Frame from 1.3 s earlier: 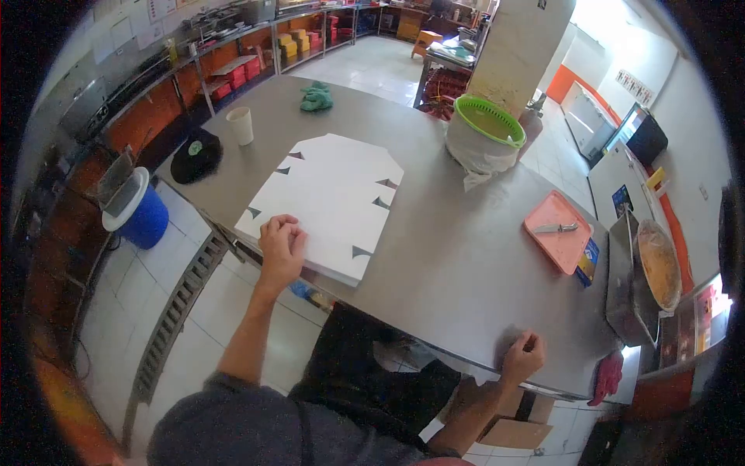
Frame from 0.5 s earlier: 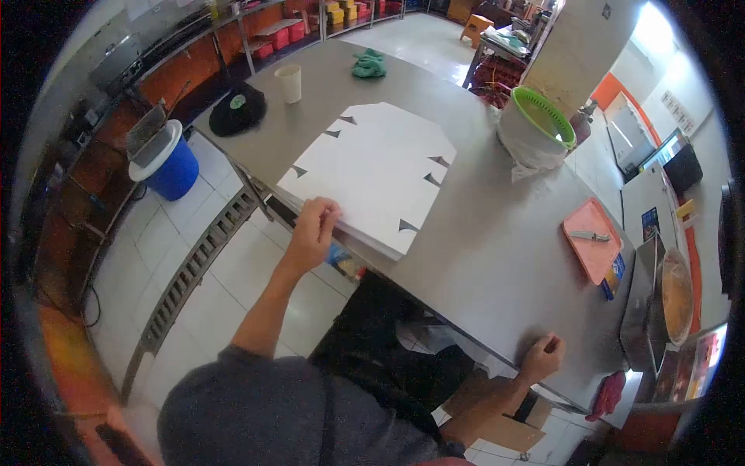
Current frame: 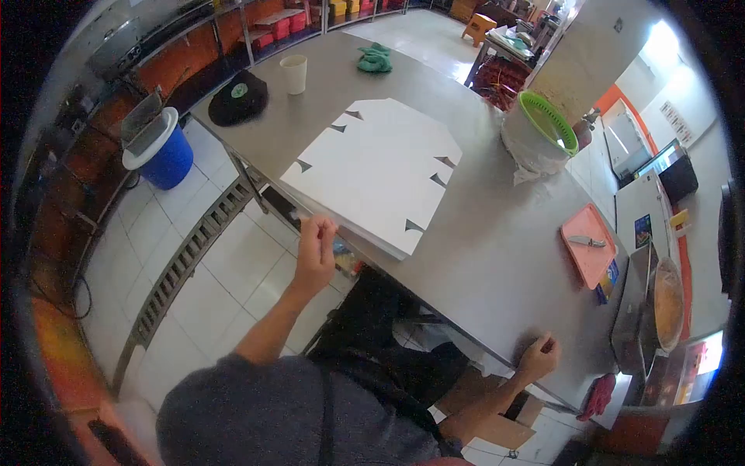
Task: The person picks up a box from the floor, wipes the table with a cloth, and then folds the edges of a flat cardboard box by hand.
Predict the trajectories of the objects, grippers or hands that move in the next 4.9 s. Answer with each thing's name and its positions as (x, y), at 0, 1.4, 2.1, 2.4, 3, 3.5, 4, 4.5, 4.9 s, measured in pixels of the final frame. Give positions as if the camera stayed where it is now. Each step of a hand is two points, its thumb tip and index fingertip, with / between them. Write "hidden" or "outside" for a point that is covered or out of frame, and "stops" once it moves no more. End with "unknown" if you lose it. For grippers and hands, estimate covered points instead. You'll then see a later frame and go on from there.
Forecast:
stack of flat white cardboard box blanks: (376, 171) (376, 171) (378, 187) (379, 188) (381, 186) (379, 185) (377, 177) (379, 179) (355, 199)
left hand: (331, 228)/(331, 228) (343, 265)/(338, 285) (332, 239)/(337, 241) (342, 237)/(342, 240) (343, 234)/(338, 239) (341, 234)/(334, 242) (342, 229)/(338, 227) (371, 248)/(367, 244) (315, 263)/(315, 254)
right hand: (547, 334)/(546, 339) (352, 282)/(344, 286) (345, 270)/(338, 275) (351, 271)/(350, 276) (354, 274)/(360, 271) (360, 273)/(365, 273) (412, 316)/(408, 309) (411, 314)/(409, 323) (403, 324)/(400, 331)

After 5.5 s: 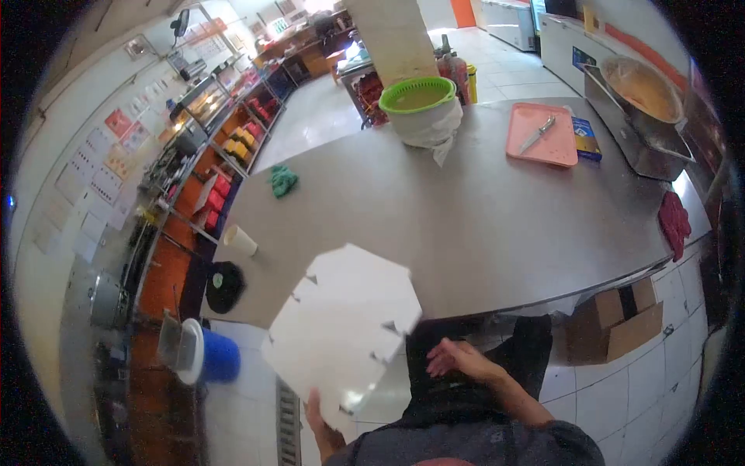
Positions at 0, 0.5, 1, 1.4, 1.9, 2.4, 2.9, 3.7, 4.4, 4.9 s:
stack of flat white cardboard box blanks: (343, 330) (369, 349) (375, 308) (391, 272) stops
left hand: (315, 387)/(321, 374) (313, 395)/(305, 381) (309, 299)/(317, 281) (342, 268)/(337, 248) (406, 347)/(387, 311) (412, 351)/(401, 320) (404, 331)/(400, 325) (405, 333)/(400, 327) (406, 329)/(402, 327) (402, 328)/(398, 328)
right hand: (438, 344)/(431, 357) (471, 321)/(441, 331) (430, 363)/(425, 358) (404, 377)/(405, 379) (483, 267)/(484, 282) (460, 273)/(470, 281) stops

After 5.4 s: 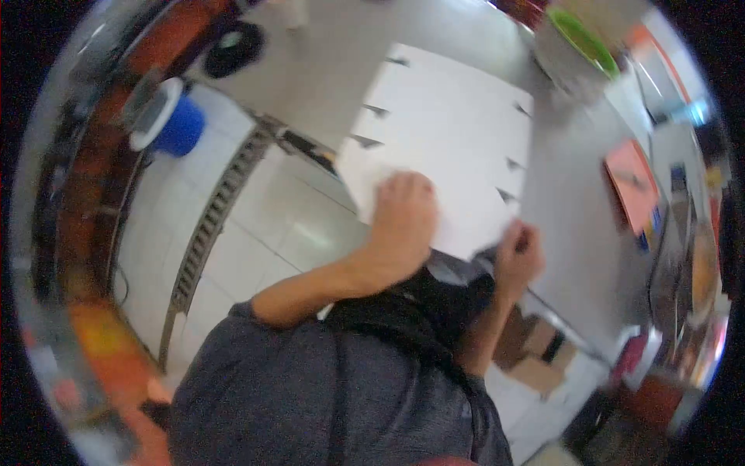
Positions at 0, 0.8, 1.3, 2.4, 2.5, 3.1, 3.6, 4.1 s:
left hand: (426, 209)/(425, 201) (427, 192)/(428, 187) stops
right hand: (516, 223)/(516, 228) (433, 222)/(440, 216) (438, 227)/(448, 217) (447, 223)/(452, 215) (446, 222)/(447, 213) (441, 222)/(444, 214) (443, 254)/(443, 244) (425, 283)/(425, 273)

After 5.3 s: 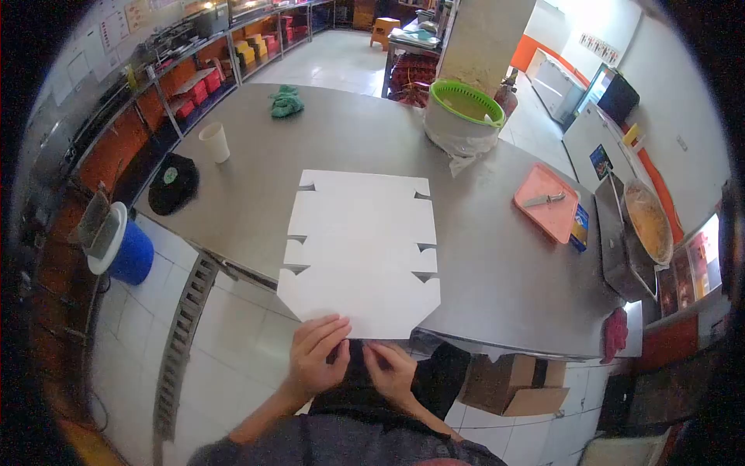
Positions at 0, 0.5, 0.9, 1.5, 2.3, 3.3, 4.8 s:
left hand: (342, 340)/(345, 330) (355, 365)/(349, 363) (353, 348)/(350, 340) (354, 350)/(353, 339) (364, 342)/(360, 339) (366, 346)/(361, 345) (367, 359)/(352, 353)
right hand: (367, 350)/(372, 344) (377, 355)/(379, 354) (375, 353)/(376, 343) (363, 351)/(364, 340) (402, 334)/(402, 325) (371, 339)/(366, 302) (372, 338)/(363, 305)

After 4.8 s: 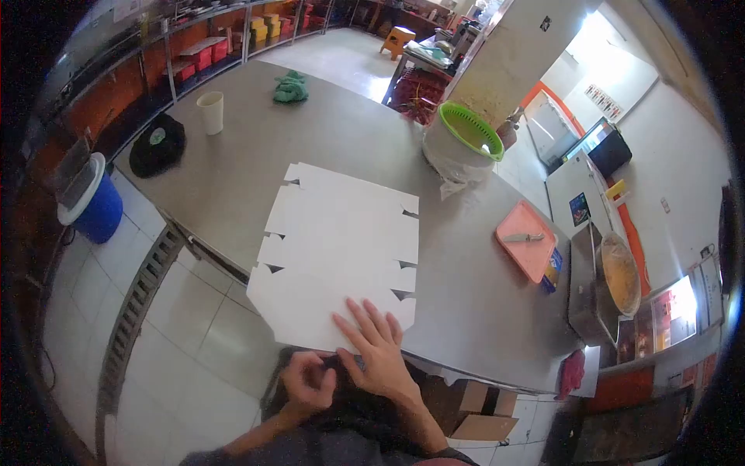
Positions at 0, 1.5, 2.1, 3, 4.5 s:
left hand: (334, 371)/(319, 363) (331, 370)/(309, 366) (325, 378)/(310, 365) (323, 374)/(307, 356) (326, 354)/(329, 348)
right hand: (343, 350)/(339, 315) (344, 348)/(331, 322) (343, 350)/(365, 302) (346, 347)/(362, 303) (349, 357)/(367, 323)

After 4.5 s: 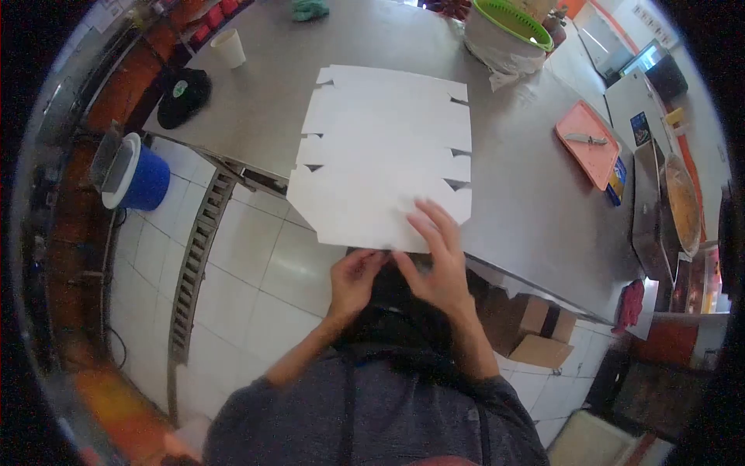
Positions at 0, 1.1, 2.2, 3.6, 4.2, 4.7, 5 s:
stack of flat white cardboard box blanks: (384, 151) (388, 151) (398, 76) stops
single flat white cardboard box blank: hidden hidden hidden (376, 135) (384, 166) (386, 176) (386, 179)
left hand: (377, 257)/(380, 251) (330, 248)/(329, 244) (329, 292)/(322, 290) (252, 181)/(288, 168) (328, 188)/(335, 176) (310, 158)/(289, 139) (318, 167)/(312, 160)
right hand: (398, 256)/(416, 215) (409, 241)/(408, 234) (382, 252)/(382, 223) (420, 188)/(397, 161) (463, 204)/(473, 167) (455, 183)/(481, 168) (453, 187)/(460, 180)

